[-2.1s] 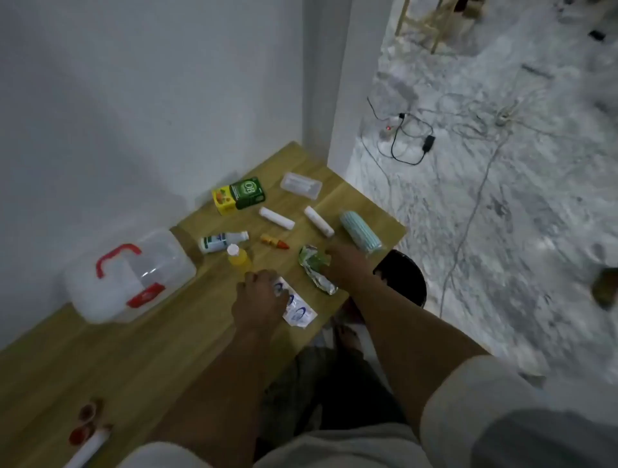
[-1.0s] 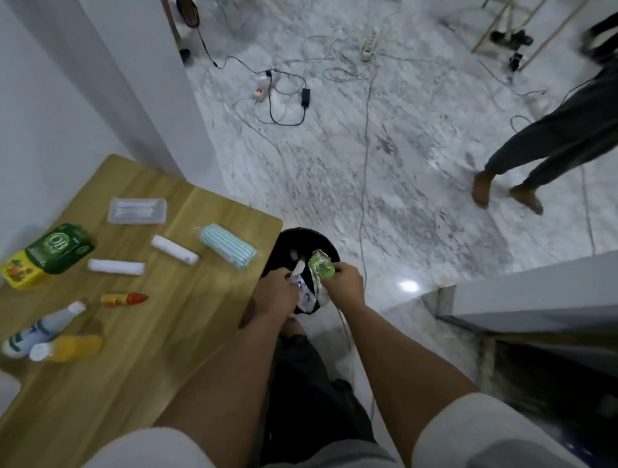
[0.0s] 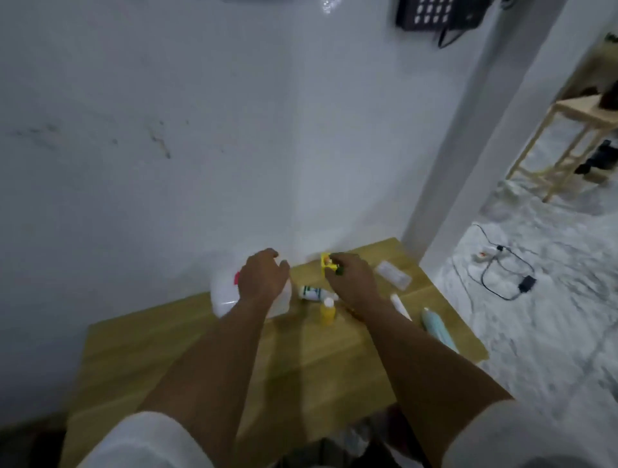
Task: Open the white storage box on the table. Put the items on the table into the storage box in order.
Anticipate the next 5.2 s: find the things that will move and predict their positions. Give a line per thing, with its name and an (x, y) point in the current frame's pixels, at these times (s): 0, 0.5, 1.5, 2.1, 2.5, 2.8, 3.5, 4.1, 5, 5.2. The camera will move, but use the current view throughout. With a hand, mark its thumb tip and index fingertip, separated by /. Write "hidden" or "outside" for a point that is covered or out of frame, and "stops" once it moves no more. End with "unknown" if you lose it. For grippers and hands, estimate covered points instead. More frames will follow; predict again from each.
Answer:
white storage box with clear lid and red latch: (249, 292) (250, 285) (255, 331) (262, 338) (262, 331) (256, 332) (254, 322) (261, 323) (263, 334) (261, 337)
green and yellow carton: (330, 263) (330, 263) (330, 263) (330, 263) (330, 263) (330, 263) (341, 270) (334, 256) (274, 352) (274, 356)
left hand: (285, 261)/(278, 255) (235, 291)/(214, 276) (262, 410)/(224, 372) (268, 404)/(204, 359) (267, 396)/(205, 357) (268, 395)/(204, 356) (270, 372)/(217, 336) (269, 378)/(237, 333) (271, 399)/(236, 360) (272, 402)/(237, 362)
right hand: (327, 273)/(331, 260) (252, 287)/(271, 267) (273, 408)/(262, 385) (249, 300)/(250, 291) (244, 292)/(263, 268) (282, 299)/(288, 279) (359, 290)/(359, 280) (345, 273)/(348, 256) (280, 361)/(275, 345) (272, 364)/(271, 353)

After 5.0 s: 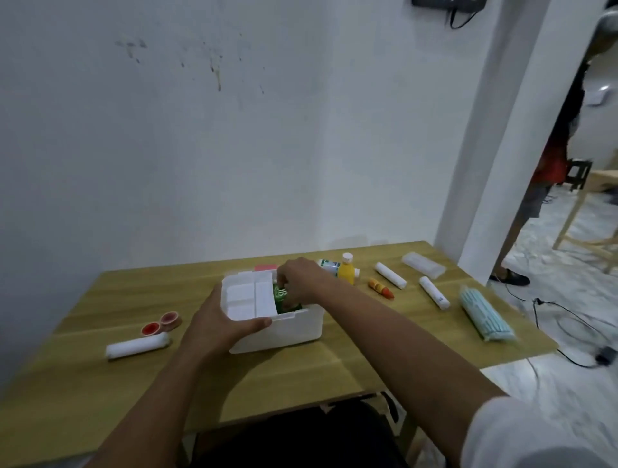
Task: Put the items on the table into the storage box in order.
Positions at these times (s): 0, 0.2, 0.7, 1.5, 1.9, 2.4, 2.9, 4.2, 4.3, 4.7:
small clear plastic case: hidden hidden (418, 261) (317, 236) (286, 288) (283, 288) hidden hidden hidden hidden
pack of light blue masks: (485, 314) (485, 314) (485, 314) (485, 314) (485, 314) (485, 314) (485, 314) (310, 289) (301, 297) hidden
left hand: (270, 318)/(239, 279) (271, 319)/(240, 278) (266, 312)/(236, 269) (265, 310)/(233, 271) (265, 311)/(233, 271) (264, 310)/(234, 269) (263, 315)/(242, 271) stops
right hand: (287, 304)/(284, 288) (278, 306)/(278, 297) (414, 256)/(424, 257) (330, 253)/(326, 229) (294, 300)/(286, 277) (281, 300)/(276, 288) (333, 254)/(334, 246) (318, 295)/(314, 275) (309, 304)/(300, 286) (286, 307)/(285, 308)

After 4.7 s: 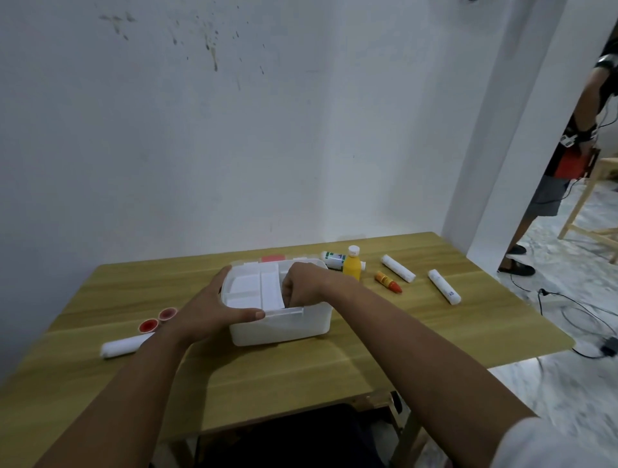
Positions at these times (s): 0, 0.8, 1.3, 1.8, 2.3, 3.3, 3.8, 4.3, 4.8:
yellow bottle with white cap: (352, 264) (353, 265) (305, 260) (309, 274) stops
white bottle with green and blue label: (337, 261) (337, 261) (337, 261) (337, 261) (336, 261) (314, 284) stops
small orange tube with red cap: (388, 282) (388, 282) (388, 282) (388, 282) (388, 282) (388, 282) (388, 282) (381, 278) (302, 243)
right hand: (290, 304)/(289, 305) (354, 248)/(354, 244) (308, 241)/(307, 232) (323, 241)/(323, 236) (347, 264)/(354, 265) (313, 282)/(301, 271) (327, 249)/(324, 244) (386, 282)/(386, 273) (305, 243)/(307, 235)

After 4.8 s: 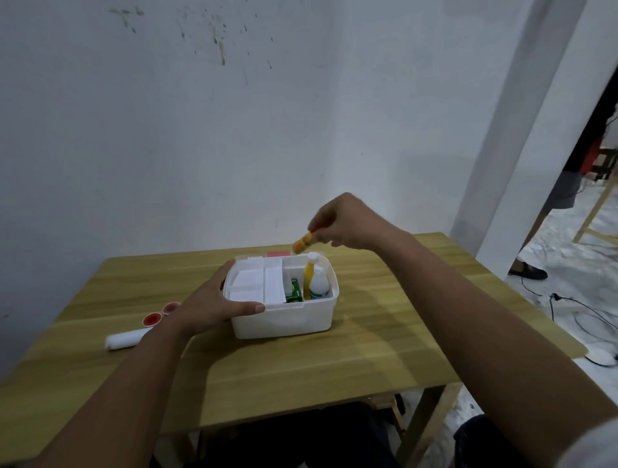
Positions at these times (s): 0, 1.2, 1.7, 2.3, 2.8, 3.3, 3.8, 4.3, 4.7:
small orange tube with red cap: (305, 241) (309, 292) (305, 288) stops
white gauze roll with label: (449, 283) (449, 283) (426, 269) (405, 257) (381, 251) (324, 258) (320, 252) (320, 271) (316, 282)
white gauze roll: (405, 265) (405, 265) (405, 265) (400, 260) (376, 253) (316, 261) (313, 254) (325, 274) (328, 283)
right hand: (309, 241)/(311, 232) (303, 293)/(296, 281) (430, 279)/(437, 279) (390, 259)/(411, 271) (367, 256)/(378, 230) (310, 263)/(317, 234) (307, 260)/(313, 230) (304, 273)/(316, 260) (316, 265)/(329, 262)

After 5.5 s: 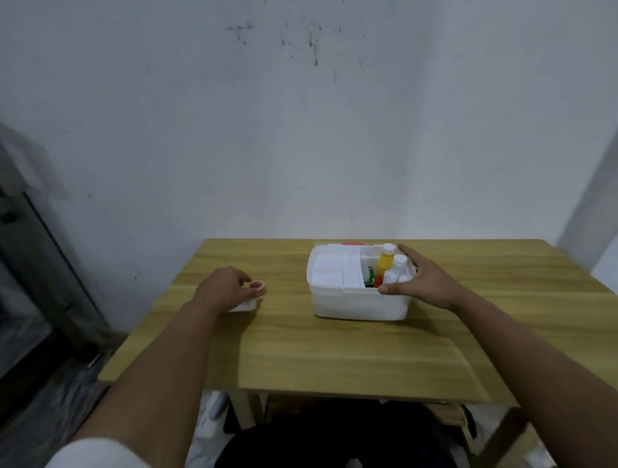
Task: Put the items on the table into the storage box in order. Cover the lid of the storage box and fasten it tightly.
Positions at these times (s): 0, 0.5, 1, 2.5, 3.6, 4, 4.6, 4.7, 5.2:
pair of red tape rolls: (254, 287) (267, 270) (334, 263) (326, 278) (326, 278) (326, 278) (326, 278) (326, 278) hidden
long white bandage roll: (243, 306) (243, 306) (243, 306) (247, 297) (351, 274) (351, 274) (351, 274) (351, 274) hidden
left hand: (263, 288)/(251, 281) (277, 272)/(273, 270) (338, 266)/(339, 261) (263, 288)/(253, 288) (316, 229)/(313, 250) (321, 219)/(326, 243) (311, 187)/(322, 205) (317, 198)/(325, 216) (354, 273)/(338, 245)
right hand: (380, 290)/(396, 243) (379, 289)/(398, 243) (379, 290)/(398, 244) (379, 290)/(399, 246) (401, 227)/(398, 252) (400, 214)/(387, 245) (417, 192)/(402, 204) (410, 203)/(399, 217) (366, 299)/(387, 252)

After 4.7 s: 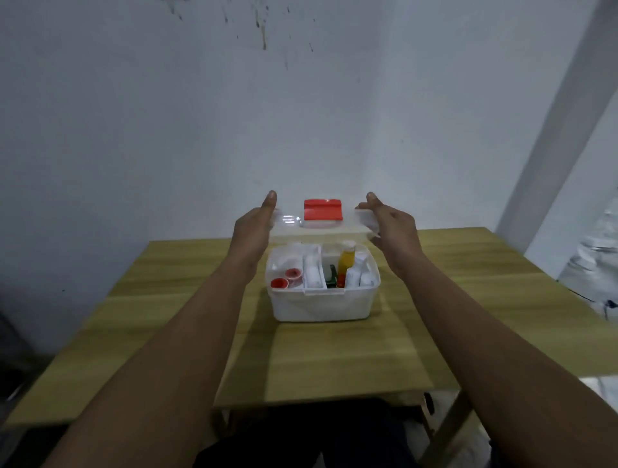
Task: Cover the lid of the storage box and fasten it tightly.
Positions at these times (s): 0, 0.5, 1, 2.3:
white storage box with clear lid and red latch: (322, 281) (323, 287) (324, 271) (320, 230)
left hand: (272, 193)/(282, 212) (315, 271)/(298, 242) (319, 291)/(300, 234) (316, 241)/(297, 202)
right hand: (369, 196)/(359, 211) (328, 298)/(348, 247) (329, 288)/(347, 236) (325, 241)/(340, 204)

